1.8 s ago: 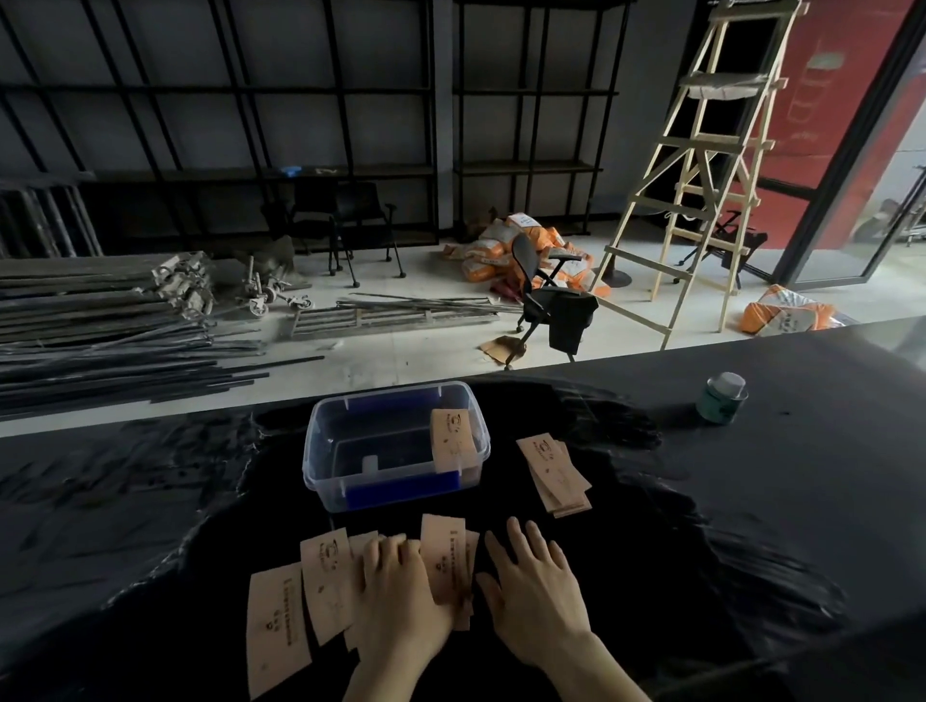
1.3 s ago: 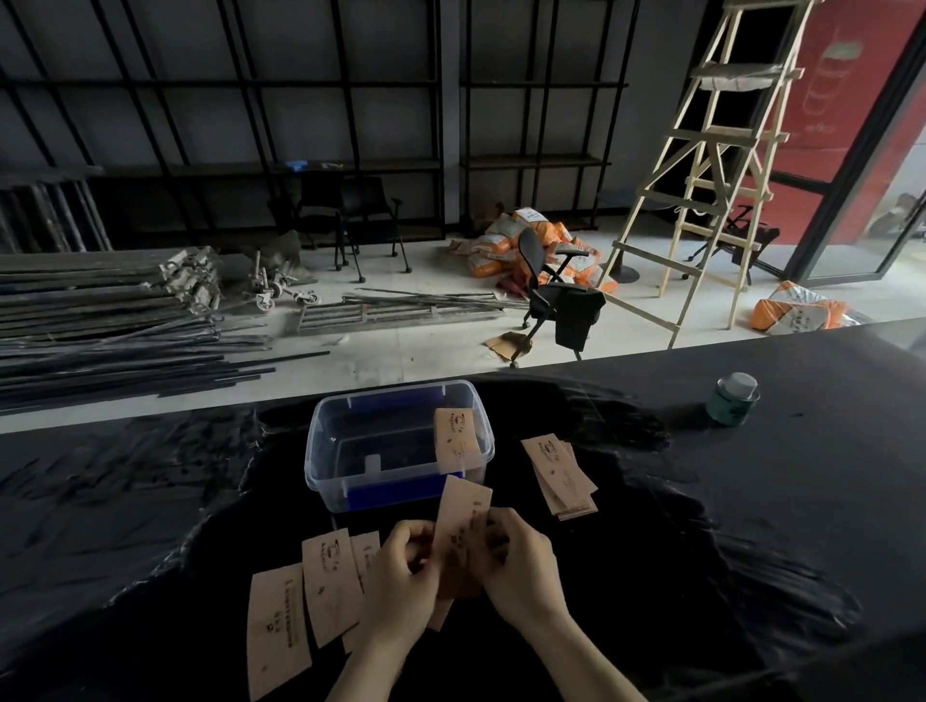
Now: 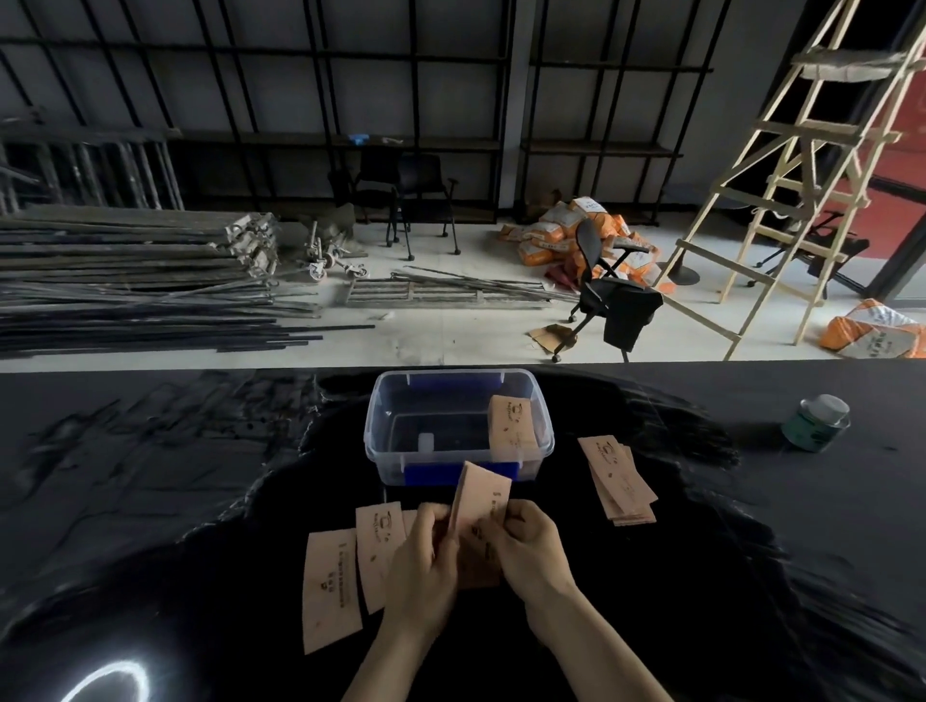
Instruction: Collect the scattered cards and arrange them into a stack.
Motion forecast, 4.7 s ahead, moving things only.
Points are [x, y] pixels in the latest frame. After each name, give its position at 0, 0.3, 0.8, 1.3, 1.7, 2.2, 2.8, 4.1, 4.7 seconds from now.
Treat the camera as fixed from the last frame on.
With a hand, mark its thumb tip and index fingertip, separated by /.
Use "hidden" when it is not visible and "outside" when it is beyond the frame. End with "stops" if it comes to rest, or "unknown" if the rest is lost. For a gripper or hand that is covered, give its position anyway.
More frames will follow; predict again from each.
stack of brown cards: [479, 518] [461, 537] [446, 539] [460, 529] [451, 544] [468, 539] [444, 527] [508, 523] [622, 465]
brown paper card: [379, 553] [379, 553] [379, 553] [398, 582] [393, 572] [419, 569] hidden hidden hidden
brown paper card: [409, 527] [409, 527] [398, 546] hidden hidden hidden hidden hidden hidden
left hand: [452, 526]/[459, 519] [413, 552]/[374, 533] [383, 530]/[368, 503] [407, 542]/[409, 508] [423, 561]/[387, 525] [448, 573]/[415, 538] [406, 512]/[414, 497] [516, 520]/[487, 492] [616, 465]/[584, 437]
right hand: [483, 520]/[488, 512] [469, 528]/[472, 513] [451, 528]/[453, 516] [475, 512]/[478, 496] [467, 525]/[462, 511] [481, 527]/[478, 511] [454, 505]/[452, 500] [518, 516]/[513, 495] [635, 462]/[633, 447]

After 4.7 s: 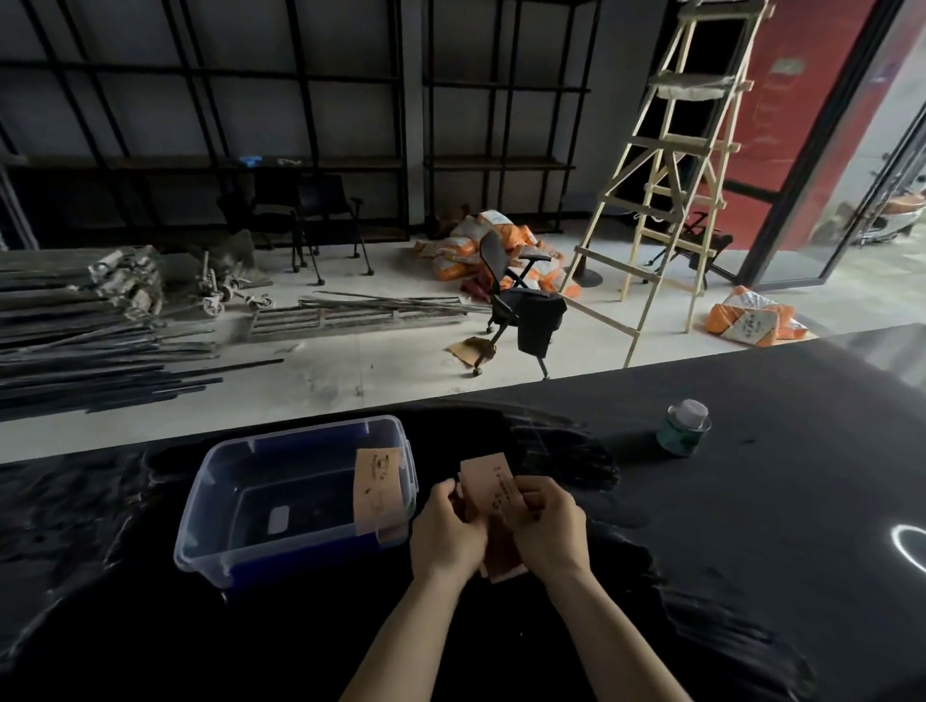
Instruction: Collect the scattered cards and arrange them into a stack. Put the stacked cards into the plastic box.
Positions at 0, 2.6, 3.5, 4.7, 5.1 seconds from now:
stack of brown cards: [492, 514] [281, 644] [279, 665] [288, 656] [271, 589]
left hand: [486, 515]/[456, 485] [290, 688]/[281, 594] [211, 638]/[243, 613] [267, 687]/[307, 612] [267, 620]/[257, 581]
right hand: [508, 506]/[505, 490] [313, 604]/[322, 562] [340, 588]/[320, 616] [332, 575]/[316, 606] [272, 601]/[297, 540]

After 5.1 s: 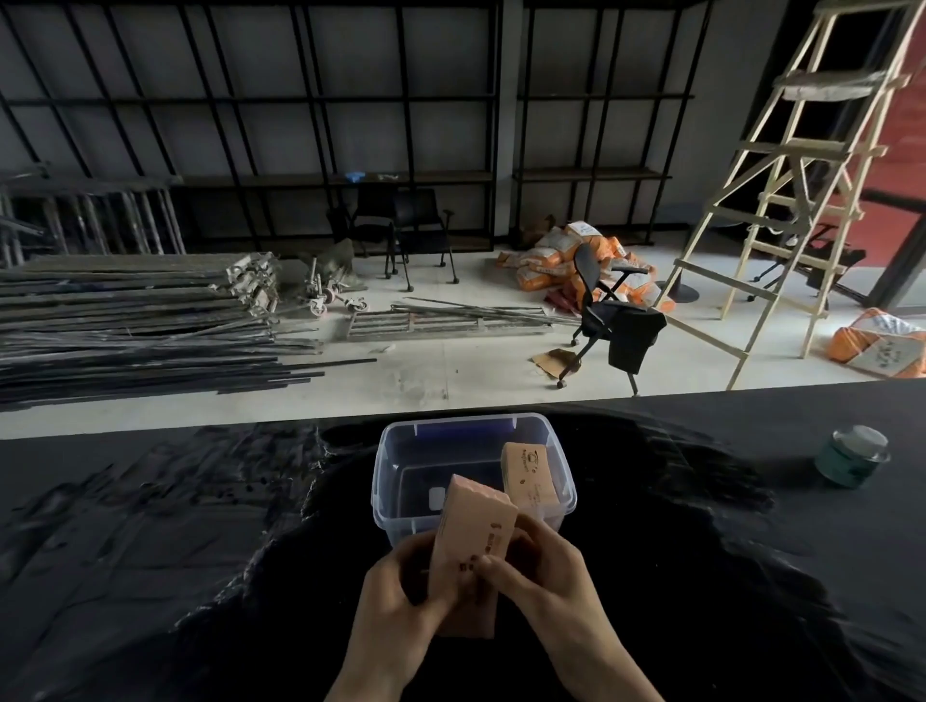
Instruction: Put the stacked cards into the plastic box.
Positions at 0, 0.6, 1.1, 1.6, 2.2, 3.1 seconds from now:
stack of brown cards: [470, 553] [417, 518] [434, 487] [478, 507] [486, 525] [491, 525]
left hand: [471, 580]/[454, 545] [415, 511]/[409, 504] [430, 477]/[429, 480] [481, 497]/[449, 500] [491, 512]/[451, 508] [497, 520]/[473, 504]
right hand: [476, 563]/[489, 514] [461, 541]/[472, 477] [449, 624]/[460, 536] [618, 522]/[631, 479] [599, 539]/[617, 495] [600, 528]/[615, 490]

